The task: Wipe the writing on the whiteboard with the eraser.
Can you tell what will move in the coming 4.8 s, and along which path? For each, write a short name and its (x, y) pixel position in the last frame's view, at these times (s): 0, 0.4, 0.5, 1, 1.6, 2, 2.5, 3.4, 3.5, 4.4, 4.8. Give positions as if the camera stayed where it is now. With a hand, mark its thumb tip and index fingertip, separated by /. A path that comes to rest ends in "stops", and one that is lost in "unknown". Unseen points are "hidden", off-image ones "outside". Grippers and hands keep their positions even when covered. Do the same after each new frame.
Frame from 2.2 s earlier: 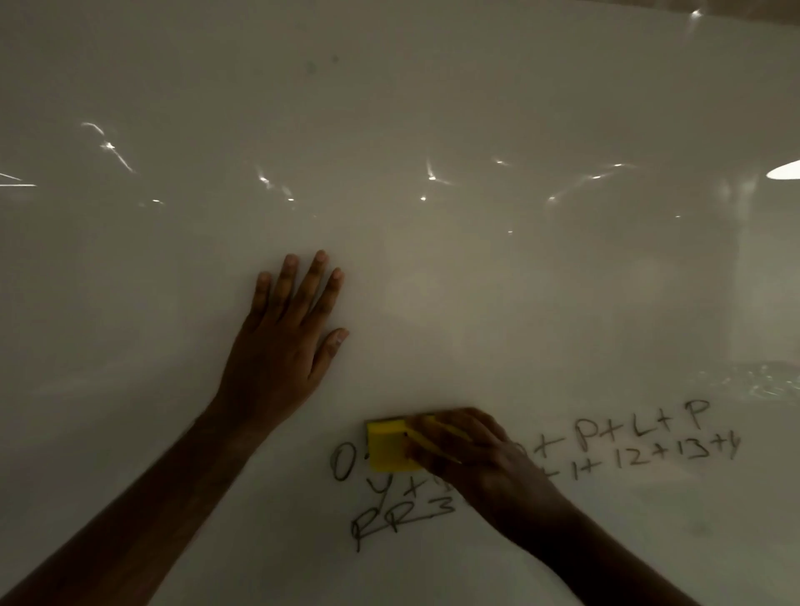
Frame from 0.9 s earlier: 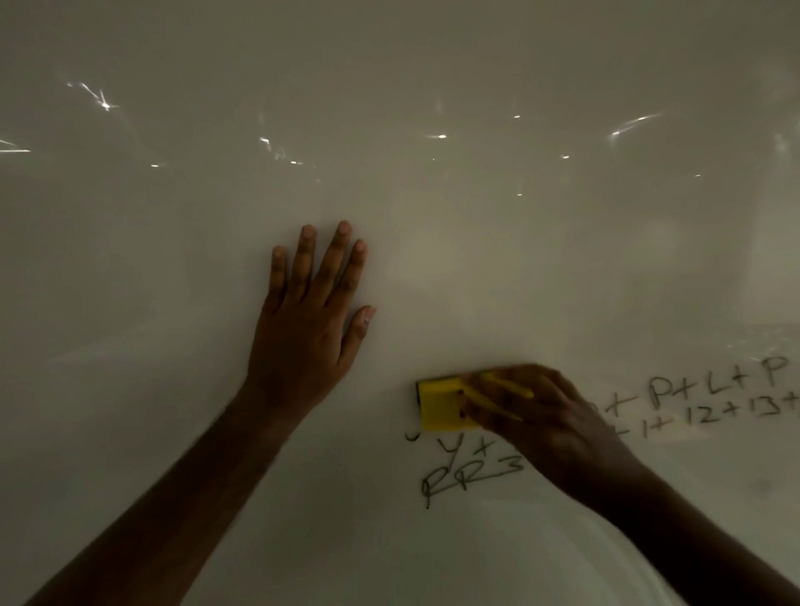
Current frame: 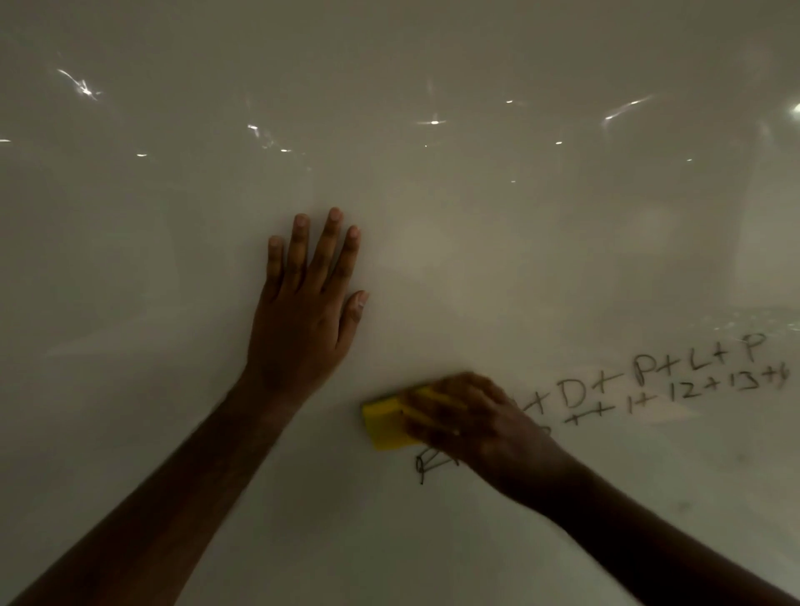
yellow whiteboard eraser: (410, 416) (435, 378) (405, 402) (469, 380) (517, 370) (532, 444) (546, 442) (601, 357) (578, 343) (632, 385) (613, 402)
left hand: (354, 286)/(340, 224) (355, 287)/(343, 228) (355, 288)/(344, 229) (354, 289)/(349, 231) (397, 327)/(401, 271) (411, 321)/(409, 262) (439, 289)/(429, 228) (475, 258)/(469, 193) (484, 256)/(478, 190) (506, 264)/(495, 197) (515, 269)/(503, 204)
right hand: (443, 443)/(415, 425) (456, 395)/(426, 374) (426, 421)/(397, 403) (491, 397)/(463, 376) (530, 387)/(509, 363) (552, 457)/(520, 442) (563, 462)/(536, 447) (606, 378)/(596, 346) (590, 365)/(584, 335) (629, 401)/(632, 366) (620, 423)/(621, 388)

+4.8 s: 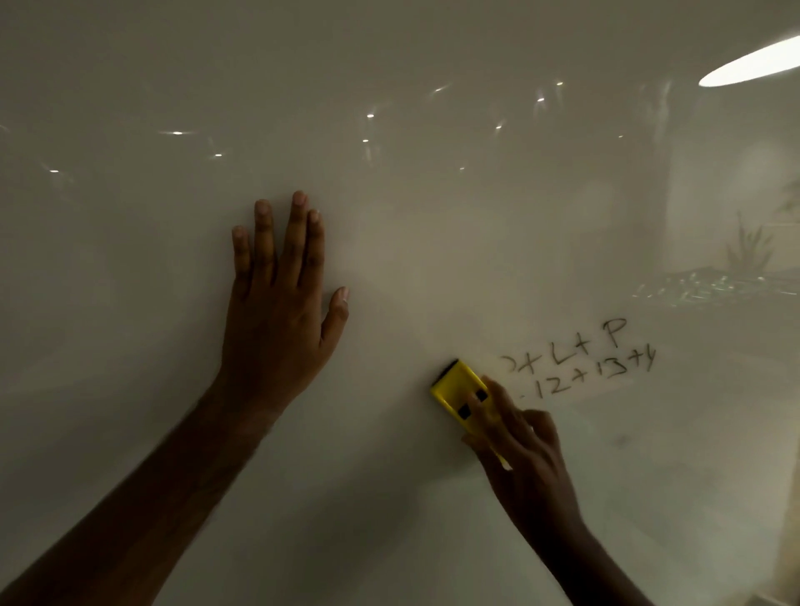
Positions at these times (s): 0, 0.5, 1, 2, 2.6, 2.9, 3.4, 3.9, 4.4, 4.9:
yellow whiteboard eraser: (474, 410) (503, 404) (528, 403) (531, 385) (568, 377) (556, 344) (568, 339) (587, 330) (591, 324) (613, 311)
left hand: (337, 282)/(304, 211) (351, 290)/(319, 219) (366, 295)/(340, 223) (383, 295)/(362, 223) (390, 293)/(371, 223) (401, 294)/(377, 223) (409, 292)/(388, 220) (414, 290)/(396, 217) (421, 289)/(404, 217) (423, 289)/(407, 216)
right hand: (480, 432)/(483, 393) (502, 433)/(507, 390) (523, 424)/(532, 385) (539, 408)/(542, 370) (566, 397)/(573, 358) (552, 371)/(562, 332) (567, 373)/(575, 333) (584, 353)/(593, 315) (582, 359)/(588, 320) (606, 330)/(617, 296)

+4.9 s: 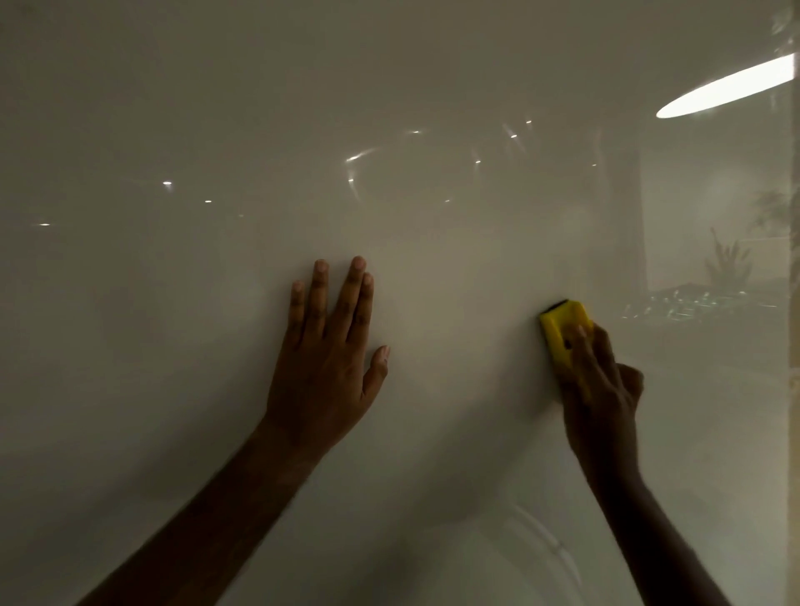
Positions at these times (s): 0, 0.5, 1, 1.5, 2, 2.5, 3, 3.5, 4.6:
yellow whiteboard eraser: (574, 350) (623, 360) (646, 393) (639, 431) (592, 313) (322, 174) (42, 121) (187, 324) outside
left hand: (378, 341)/(356, 271) (381, 339)/(359, 271) (383, 340)/(362, 271) (387, 340)/(366, 273) (325, 328)/(286, 257) (54, 311)/outside (26, 340)/outside (33, 385)/outside outside
right hand: (568, 370)/(577, 335) (609, 379)/(623, 341) (639, 400)/(662, 370) (633, 436)/(652, 397) (581, 313)/(611, 282) (297, 196)/(318, 143) (35, 160)/(47, 86) (216, 347)/(182, 301) outside

